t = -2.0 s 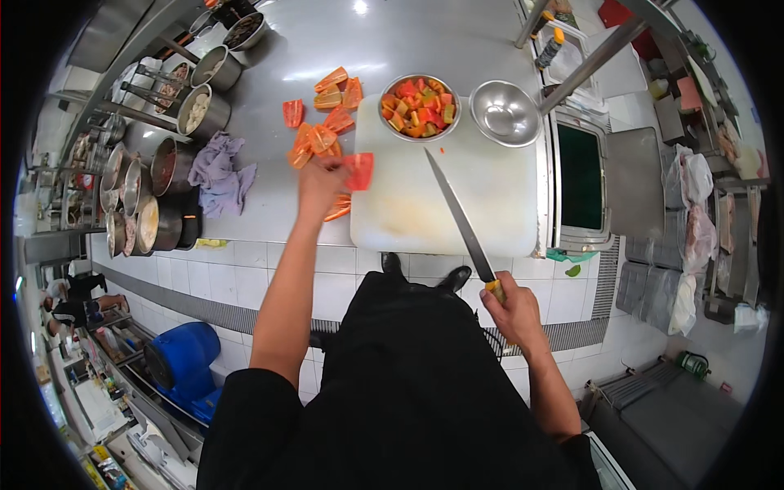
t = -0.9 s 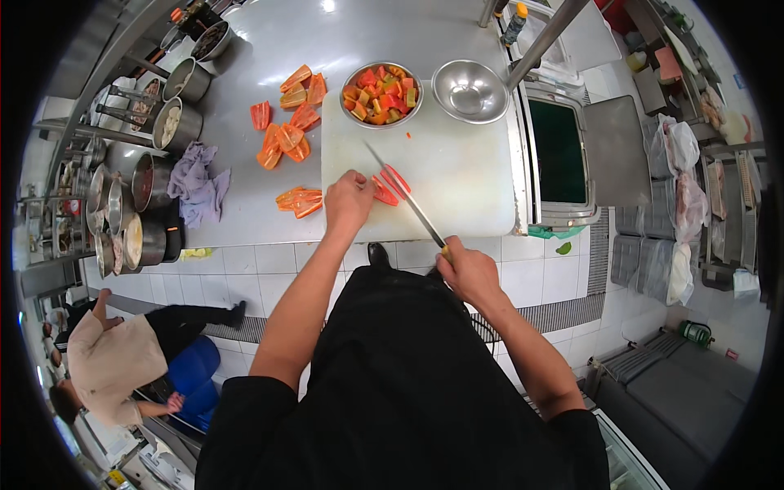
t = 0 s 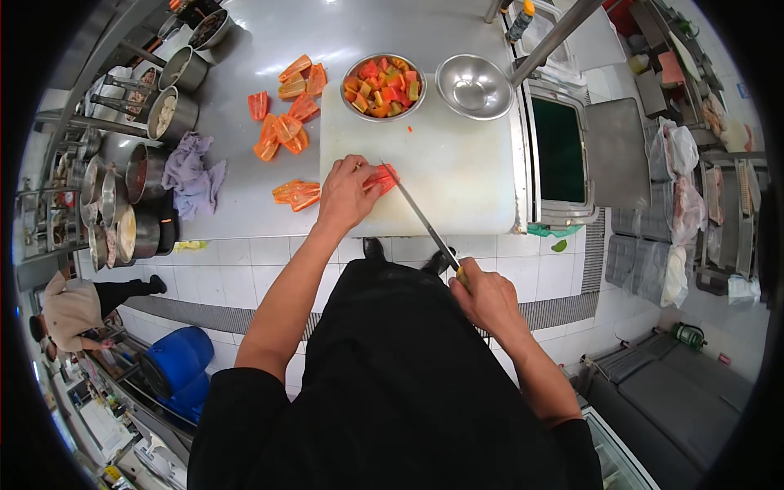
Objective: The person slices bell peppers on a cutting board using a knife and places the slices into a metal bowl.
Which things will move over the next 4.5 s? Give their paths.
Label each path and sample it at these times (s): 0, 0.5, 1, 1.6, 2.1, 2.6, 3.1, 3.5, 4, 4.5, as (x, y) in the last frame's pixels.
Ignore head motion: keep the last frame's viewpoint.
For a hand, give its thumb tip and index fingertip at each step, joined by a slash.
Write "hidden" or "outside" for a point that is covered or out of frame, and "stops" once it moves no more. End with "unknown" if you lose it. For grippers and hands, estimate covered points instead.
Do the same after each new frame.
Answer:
long knife with yellow handle: (429, 228) (407, 208) (403, 222) (417, 225) (412, 165) (471, 182) (493, 223) (478, 233) (440, 234) (423, 236)
red bell pepper piece: (381, 179) (380, 175) (379, 178) (380, 171) (370, 92) hidden hidden hidden hidden hidden
orange bell pepper piece: (316, 80) (316, 80) (316, 80) (316, 80) (316, 80) (316, 80) (316, 80) (320, 79) (377, 180) (382, 184)
left hand: (376, 183)/(374, 170) (377, 186)/(375, 176) (365, 189)/(361, 182) (377, 180)/(374, 150) (373, 104)/(367, 85) (383, 188)/(378, 181) (286, 66)/(287, 64) (308, 78)/(301, 78) (367, 183)/(366, 187) (376, 190)/(375, 196)
right hand: (454, 277)/(466, 270) (432, 254)/(445, 250) (429, 267)/(440, 262) (429, 254)/(433, 257) (415, 196)/(423, 199) (471, 222)/(473, 219) (489, 267)/(491, 265) (477, 276)/(481, 271) (456, 282)/(466, 268) (446, 281)/(455, 271)

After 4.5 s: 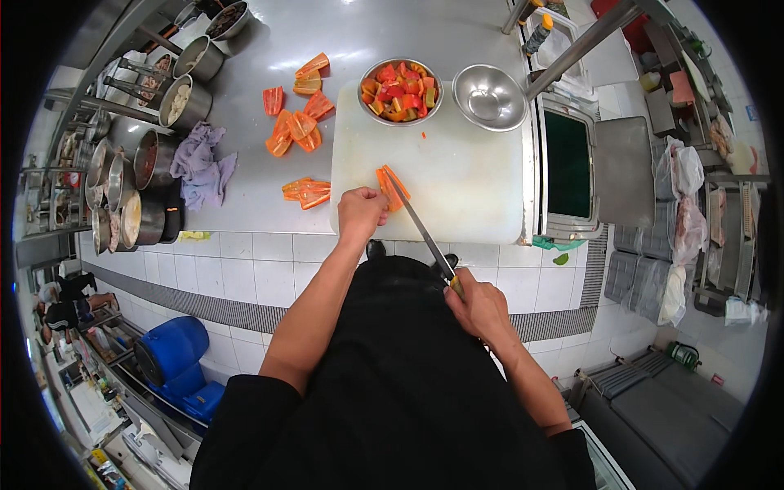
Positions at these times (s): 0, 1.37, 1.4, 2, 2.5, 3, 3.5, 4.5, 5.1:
long knife with yellow handle: (430, 241) (459, 237) (459, 237) (432, 242) (411, 219) (402, 226) (422, 233) (419, 162) (487, 196)
orange bell pepper piece: (392, 187) (389, 182) (387, 182) (384, 183) (379, 182) (378, 180) (385, 181) (390, 98) hidden
left hand: (386, 193)/(384, 198) (385, 189)/(388, 179) (383, 188)/(385, 178) (379, 188)/(378, 177) (374, 192)/(372, 182) (365, 199)/(363, 188) (384, 196)/(385, 149) (390, 106)/(382, 86) (382, 111)/(381, 103)
right hand: (449, 287)/(459, 278) (471, 279)/(483, 274) (470, 280)/(481, 274) (456, 287)/(468, 281) (437, 265)/(449, 262) (426, 269)/(437, 260) (435, 262)/(439, 267) (422, 188)/(431, 195) (502, 256)/(511, 236)

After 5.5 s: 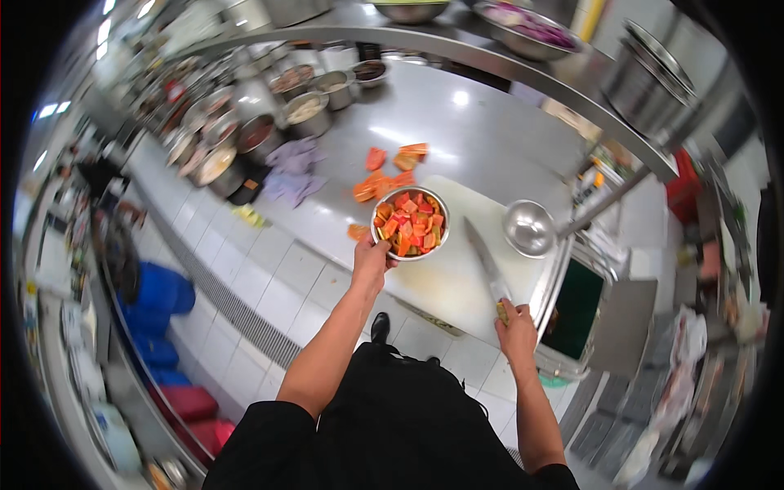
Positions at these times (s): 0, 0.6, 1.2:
metal bowl of chopped peppers: (410, 223) (236, 413) outside
left hand: (386, 239)/(388, 227) (250, 429)/(241, 425) outside
right hand: (498, 319)/(504, 298) (429, 340)/(423, 329) (427, 372)/(430, 367)

